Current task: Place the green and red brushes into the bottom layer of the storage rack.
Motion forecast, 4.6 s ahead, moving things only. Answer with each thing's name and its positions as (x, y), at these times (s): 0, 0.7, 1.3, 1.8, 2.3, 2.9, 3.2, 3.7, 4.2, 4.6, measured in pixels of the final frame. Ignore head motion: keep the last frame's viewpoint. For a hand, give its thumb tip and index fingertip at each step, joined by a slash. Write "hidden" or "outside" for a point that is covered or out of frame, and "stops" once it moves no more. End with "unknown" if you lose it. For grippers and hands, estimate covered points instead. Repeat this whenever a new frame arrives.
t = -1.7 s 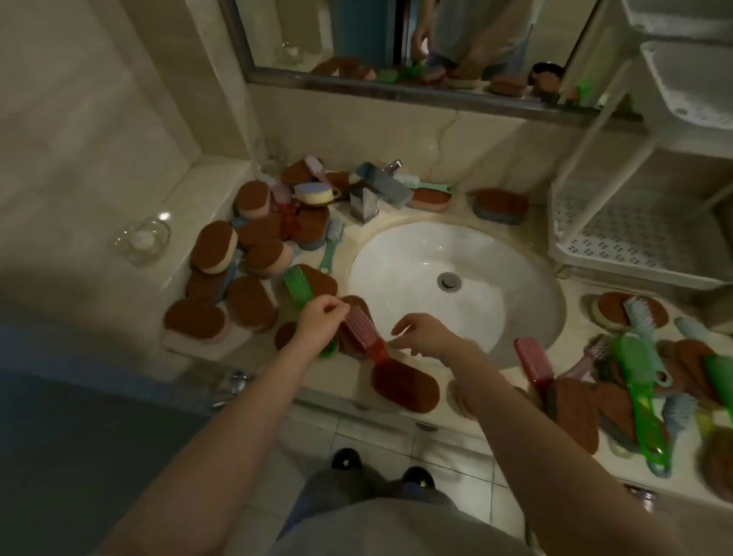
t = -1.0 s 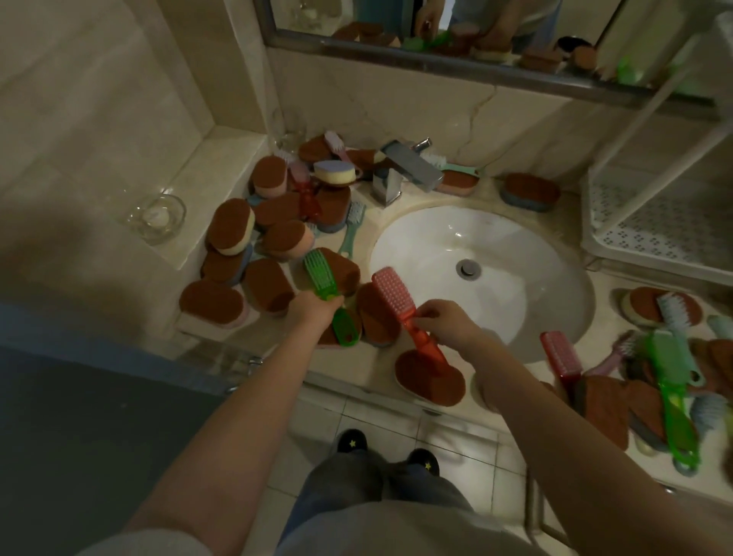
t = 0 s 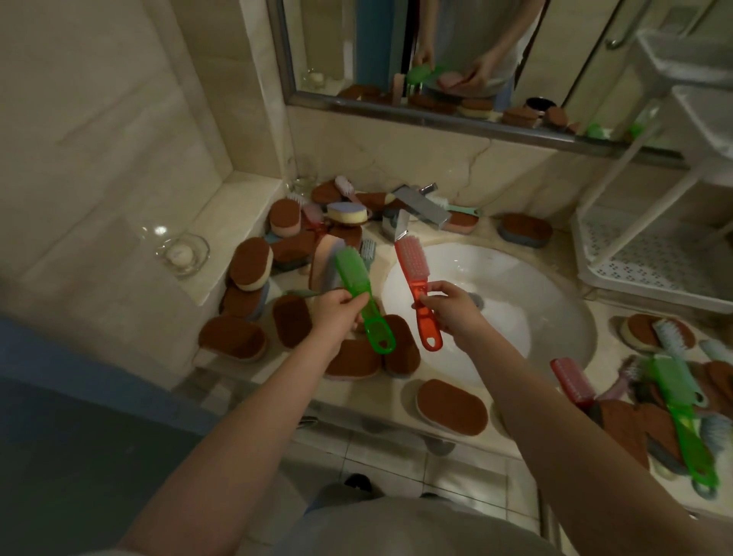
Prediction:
red brush: (420, 293) (433, 260) (606, 296) (681, 295) (673, 269) (689, 269) (705, 267) stops
green brush: (364, 300) (374, 247) (566, 284) (674, 301) (661, 269) (665, 279) (659, 277) (670, 275) (677, 258) (678, 261)
brown and pink sponge: (326, 263) (397, 254) (523, 287) (624, 313) stops
left hand: (365, 296)/(362, 310) (373, 244)/(367, 259) (561, 284)/(558, 293) (663, 298)/(664, 305) (655, 265)/(652, 270) (662, 275)/(657, 280) (658, 271)/(650, 278) (671, 271)/(664, 277) (688, 255)/(665, 257) (686, 258)/(673, 264)
right hand: (422, 296)/(423, 290) (436, 263)/(437, 257) (617, 303)/(619, 299) (696, 303)/(699, 298) (695, 263)/(684, 266) (701, 285)/(708, 295) (718, 287)/(724, 296) (729, 289)/(731, 297) (730, 302)/(724, 301) (726, 299)/(722, 302)

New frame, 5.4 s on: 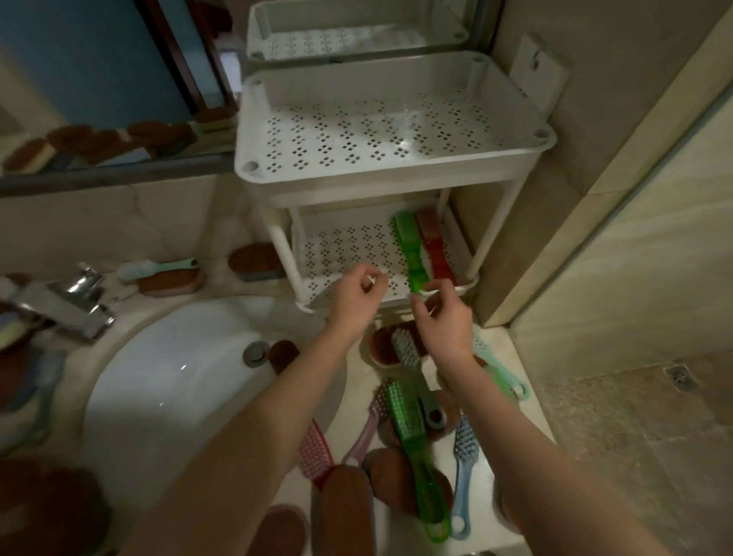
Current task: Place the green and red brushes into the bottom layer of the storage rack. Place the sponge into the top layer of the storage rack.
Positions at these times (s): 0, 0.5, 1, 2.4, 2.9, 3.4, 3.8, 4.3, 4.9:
brown and pink sponge: (283, 357) (283, 357) (281, 354) (156, 236) (256, 33) (405, 100) (413, 95) (459, 85) (469, 93)
brown and blue sponge: (257, 261) (257, 261) (257, 261) (83, 223) (151, 47) (340, 99) (347, 109) (405, 91) (404, 100)
left hand: (387, 276)/(384, 279) (238, 353)/(233, 354) (243, 290)/(231, 266) (58, 211)/(68, 218) (101, 35)/(102, 30) (323, 68)/(291, 75) (362, 102)/(335, 85) (420, 92)/(413, 85) (342, 94)/(348, 76)
right hand: (415, 295)/(424, 292) (280, 370)/(287, 359) (274, 376)/(298, 341) (106, 244)/(166, 198) (193, 2)/outside (381, 87)/(416, 90) (380, 101)/(396, 92) (443, 70)/(439, 83) (417, 107)/(420, 92)

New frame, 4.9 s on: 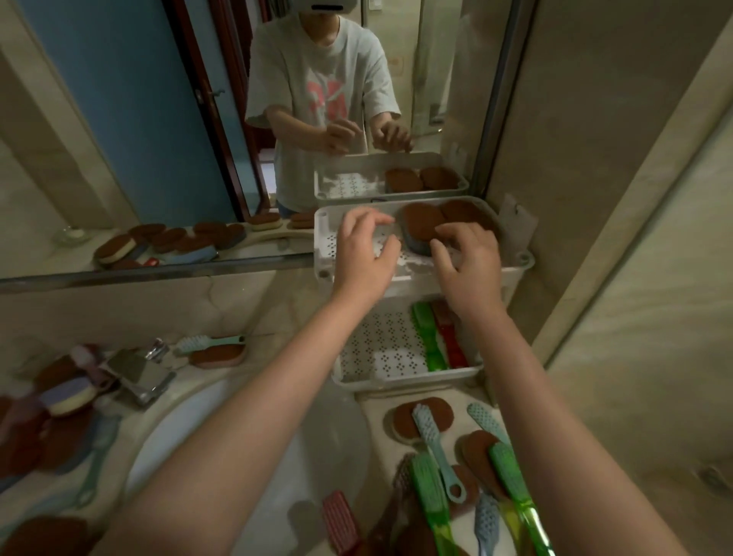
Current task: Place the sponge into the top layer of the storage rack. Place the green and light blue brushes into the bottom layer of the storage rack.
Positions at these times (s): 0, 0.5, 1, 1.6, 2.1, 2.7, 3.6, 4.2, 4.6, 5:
green brush: (435, 504) (435, 504) (438, 544) (390, 473) (395, 455) (415, 462) (364, 372) (363, 366) (371, 367) (391, 348)
green brush: (519, 495) (519, 495) (519, 495) (519, 495) (519, 495) (508, 482) (409, 336) (399, 330) (409, 330) (411, 335)
left hand: (390, 234)/(393, 223) (357, 387)/(361, 383) (383, 471)/(375, 457) (403, 484)/(403, 484) (402, 458)/(406, 459) (421, 463)/(426, 470) (371, 374)/(372, 372) (371, 367)/(371, 367) (367, 354)/(377, 363) (388, 338)/(388, 338)
right hand: (437, 241)/(439, 231) (411, 392)/(412, 381) (408, 488)/(433, 446) (388, 421)/(407, 408) (467, 454)/(490, 440) (495, 483)/(517, 465) (407, 328)/(410, 317) (402, 350)/(401, 333) (391, 359)/(405, 344) (428, 350)/(421, 362)

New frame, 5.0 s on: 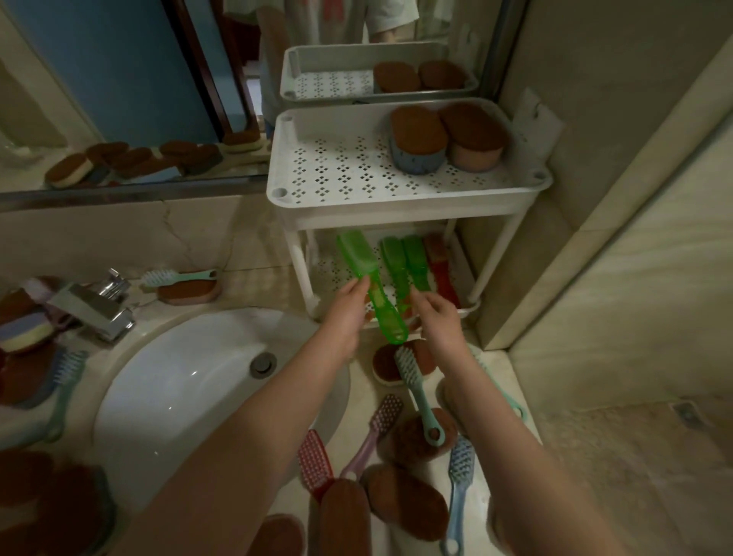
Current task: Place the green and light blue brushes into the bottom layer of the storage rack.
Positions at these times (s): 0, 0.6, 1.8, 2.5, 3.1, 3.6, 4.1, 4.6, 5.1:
green brush: (372, 287) (439, 274) (437, 262) stops
light blue-green brush: (419, 394) (419, 394) (411, 382) (343, 368) (394, 347) (397, 339) (378, 322) (292, 335) (289, 338)
light blue-green brush: (504, 395) (504, 395) (504, 395) (504, 395) (477, 362) (469, 357) (436, 312) (345, 285) (331, 279)
left hand: (369, 275)/(371, 276) (398, 292)/(404, 301) (368, 392)/(368, 396) (344, 402)/(331, 414) (396, 377)/(392, 384) (401, 366)/(398, 371) (382, 350)/(379, 354) (295, 375)/(298, 377) (291, 375)/(293, 381)
right hand: (413, 289)/(405, 302) (452, 308)/(450, 315) (389, 391)/(417, 398) (384, 370)/(385, 374) (465, 362)/(496, 361) (467, 360)/(488, 356) (422, 314)/(436, 308) (341, 264)/(337, 267) (332, 270)/(326, 276)

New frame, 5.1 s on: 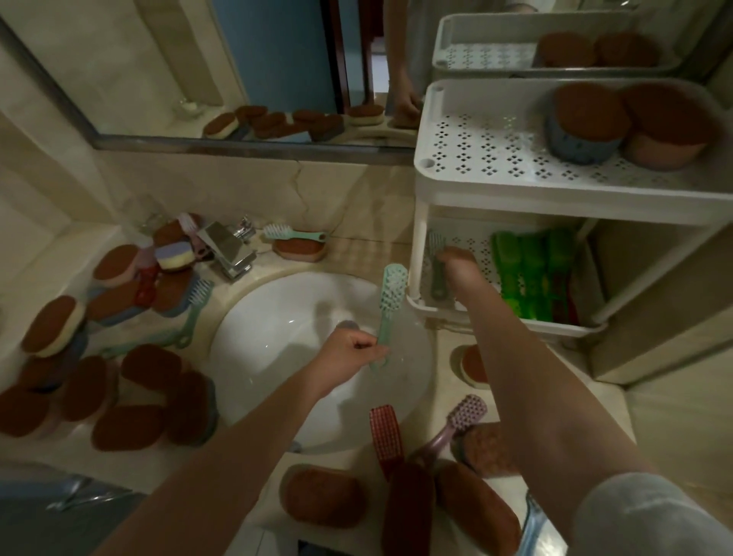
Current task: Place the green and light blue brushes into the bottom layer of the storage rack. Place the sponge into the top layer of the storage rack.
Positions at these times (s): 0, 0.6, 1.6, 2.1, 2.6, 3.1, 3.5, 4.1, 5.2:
light blue-green brush: (388, 312) (469, 302) (448, 267) stops
brown and yellow sponge: (473, 366) (473, 366) (473, 366) (473, 366) (500, 365) (502, 364) (508, 344) (499, 205) (478, 100)
brown and pink sponge: (574, 443) (574, 443) (574, 443) (574, 443) (575, 442) (575, 435) (588, 387) (594, 237) (532, 118)
left hand: (385, 348)/(385, 354) (470, 333)/(462, 342) (419, 278)/(413, 272) (452, 329)/(446, 329) (500, 382)/(492, 342) (508, 388)/(493, 335) (535, 370)/(490, 333) (512, 204)/(468, 189) (472, 62)/(444, 84)
right hand: (440, 255)/(433, 260) (475, 302)/(470, 308) (454, 264)/(452, 266) (515, 295)/(520, 285) (549, 434)/(566, 399) (552, 441)/(572, 391) (563, 372)/(597, 354) (595, 210)/(630, 207) (526, 78)/(537, 99)

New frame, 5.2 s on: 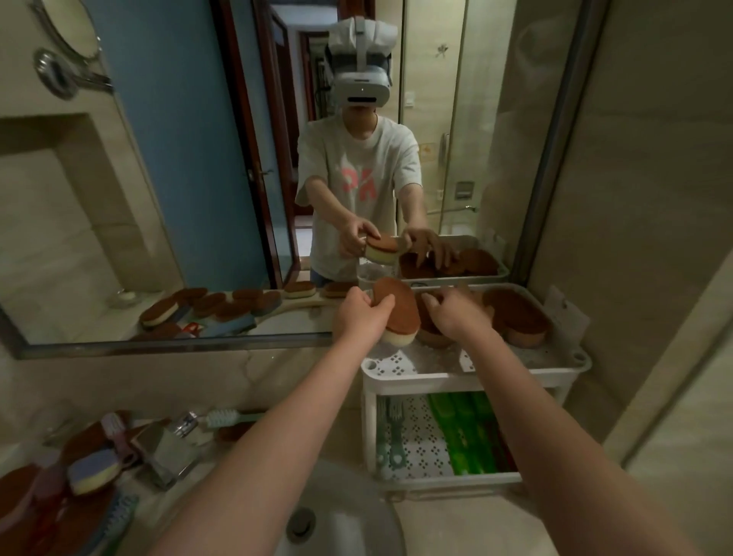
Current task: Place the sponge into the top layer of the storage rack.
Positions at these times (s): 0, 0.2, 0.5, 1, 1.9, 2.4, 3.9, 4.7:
brown and yellow sponge: (396, 311) (397, 318) (394, 322) (398, 319) (390, 327) (390, 327) (390, 327) hidden
brown oval sponge: outside outside outside outside outside outside (336, 503) (424, 308)
brown and blue sponge: outside outside outside outside outside outside (418, 539) (494, 325)
left hand: (388, 291)/(372, 305) (394, 298)/(371, 301) (398, 304)/(377, 295) (415, 331)/(402, 307) (357, 420)/(348, 414) outside (360, 547)/(322, 501) (438, 330)/(414, 287)
right hand: (423, 293)/(433, 301) (429, 308)/(433, 302) (429, 311)/(434, 299) (442, 301)/(446, 293) (417, 416)/(422, 403) outside (395, 517)/(442, 468) (486, 343)/(482, 297)

